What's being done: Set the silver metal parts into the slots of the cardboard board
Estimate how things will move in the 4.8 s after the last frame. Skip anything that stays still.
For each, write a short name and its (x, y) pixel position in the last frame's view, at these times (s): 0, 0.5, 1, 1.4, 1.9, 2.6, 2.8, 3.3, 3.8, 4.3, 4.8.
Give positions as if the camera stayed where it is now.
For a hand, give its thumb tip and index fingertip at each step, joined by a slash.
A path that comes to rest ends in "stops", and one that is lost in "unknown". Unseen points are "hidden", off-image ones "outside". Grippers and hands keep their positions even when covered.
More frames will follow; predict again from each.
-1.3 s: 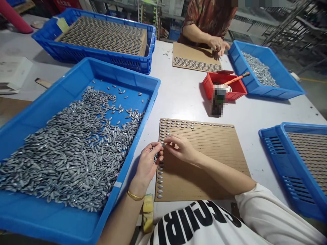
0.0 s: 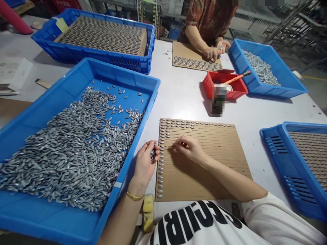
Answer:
silver oval metal part: (174, 148) (168, 140) (169, 140) (168, 140) (168, 139) (167, 138) hidden hidden hidden hidden hidden
silver oval metal part: hidden hidden hidden hidden hidden hidden (163, 144) (162, 144) (170, 140) (168, 146) (168, 144)
left hand: (156, 143)/(157, 143) (157, 144)/(157, 142) (158, 144)/(158, 142) (158, 145)/(158, 142) (159, 146)/(159, 142) (162, 147)/(161, 143) (163, 147)/(160, 144) (164, 147)/(164, 145) (153, 143)/(155, 141) (153, 144)/(151, 142) (155, 144)/(155, 139)
right hand: (179, 145)/(177, 146) (170, 141)/(168, 142) (170, 141)/(170, 142) (170, 141)/(169, 141) (169, 141)/(169, 141) (170, 140)/(168, 141) (169, 141)/(168, 140) (166, 145)/(162, 145) (175, 144)/(169, 142) (174, 147)/(170, 148) (172, 147)/(168, 147)

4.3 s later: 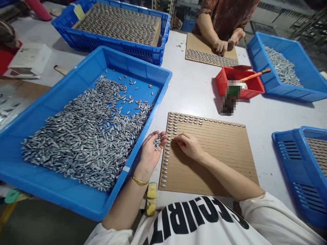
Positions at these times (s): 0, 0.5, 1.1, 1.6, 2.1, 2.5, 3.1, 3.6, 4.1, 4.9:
handful of silver metal parts: (157, 142) (158, 143) (160, 141) (159, 143) (161, 145) (160, 145) (162, 146) (165, 142) (160, 143) (161, 144)
left hand: (160, 135)/(158, 133) (162, 135)/(162, 131) (171, 139)/(169, 137) (162, 136)/(162, 133) (164, 135)/(163, 135) (163, 134)/(165, 133) (168, 136)/(167, 135) (177, 142)/(173, 140) (162, 136)/(161, 132) (165, 136)/(164, 132)

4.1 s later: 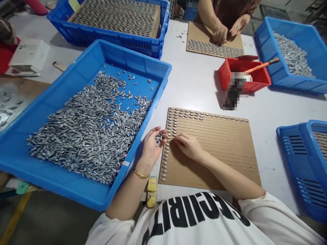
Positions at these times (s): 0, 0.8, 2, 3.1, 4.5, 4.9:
handful of silver metal parts: (159, 139) (160, 139) (190, 141) (180, 133) (176, 124) (178, 130)
left hand: (161, 132)/(160, 128) (164, 131)/(164, 128) (195, 131)/(196, 128) (183, 128)/(183, 126) (186, 122)/(182, 123) (186, 123)/(186, 123)
right hand: (177, 141)/(174, 142) (175, 140)/(175, 142) (199, 133)/(192, 132) (183, 118)/(179, 119) (187, 122)/(183, 122) (188, 126)/(181, 123)

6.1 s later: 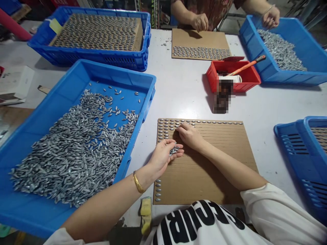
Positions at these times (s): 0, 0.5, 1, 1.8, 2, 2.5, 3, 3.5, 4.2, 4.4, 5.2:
left hand: (176, 144)/(174, 143) (178, 142)/(176, 143) (180, 153)/(178, 145) (178, 150)/(177, 141) (177, 149)/(177, 139) (182, 144)/(180, 146) (178, 147)/(178, 143) (182, 145)/(183, 144) (183, 144)/(179, 147) (182, 144)/(181, 144) (185, 146)/(183, 147)
right hand: (181, 131)/(177, 132) (180, 143)/(176, 143) (187, 133)/(183, 132) (185, 134)/(181, 131) (180, 147)/(175, 143) (185, 145)/(181, 146) (194, 131)/(191, 133) (191, 130)/(188, 132) (183, 149)/(182, 147) (183, 147)/(180, 144) (189, 147)/(185, 148)

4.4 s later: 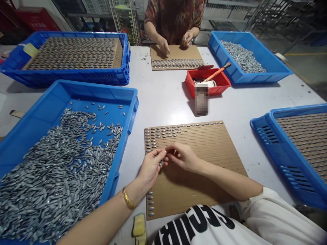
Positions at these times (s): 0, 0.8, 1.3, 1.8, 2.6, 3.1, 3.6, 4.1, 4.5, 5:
handful of silver metal parts: (161, 163) (163, 165) (163, 164) (165, 165) (163, 162) (157, 158) (161, 159) (162, 161) (159, 158) (160, 161)
silver oval metal part: (168, 152) (171, 154) (185, 136) (180, 135) (180, 135) hidden hidden hidden hidden hidden
silver oval metal part: hidden hidden hidden hidden (173, 161) (167, 153) (166, 148) (159, 141) (157, 141) hidden
left hand: (168, 152)/(167, 152) (170, 154)/(169, 155) (167, 157)/(170, 154) (175, 159)/(175, 158) (175, 161)/(174, 159) (167, 155)/(164, 155) (166, 161)/(165, 154) (170, 161)/(168, 156) (167, 159)/(164, 153) (166, 159)/(165, 151)
right hand: (170, 155)/(166, 153) (174, 155)/(171, 156) (189, 136)/(186, 137) (184, 136)/(181, 137) (184, 136)/(180, 137) (170, 154)/(170, 152) (168, 149)/(165, 148) (162, 142)/(161, 144) (162, 142)/(159, 143) (168, 157)/(164, 157)

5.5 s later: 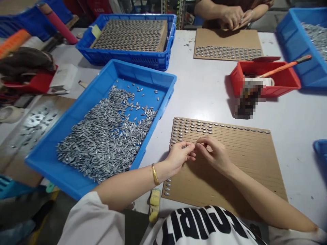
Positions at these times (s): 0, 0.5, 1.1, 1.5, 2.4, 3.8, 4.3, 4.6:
handful of silver metal parts: (184, 146) (186, 150) (188, 155) (187, 149) hidden hidden (190, 153) (190, 154)
silver oval metal part: hidden hidden hidden hidden (198, 146) (206, 136) stops
left hand: (197, 146)/(196, 149) (194, 151)/(197, 149) (194, 151)/(195, 147) (190, 147)/(193, 140) (193, 148)/(193, 146) (196, 151)/(197, 149) (201, 157)/(200, 154) (201, 157)/(199, 156)
right hand: (199, 146)/(197, 146) (197, 143)/(193, 143) (196, 135)/(191, 135) (194, 144)/(188, 140) (203, 150)/(200, 146) (211, 140)/(207, 138) (211, 138)/(207, 137) (209, 137)/(205, 137)

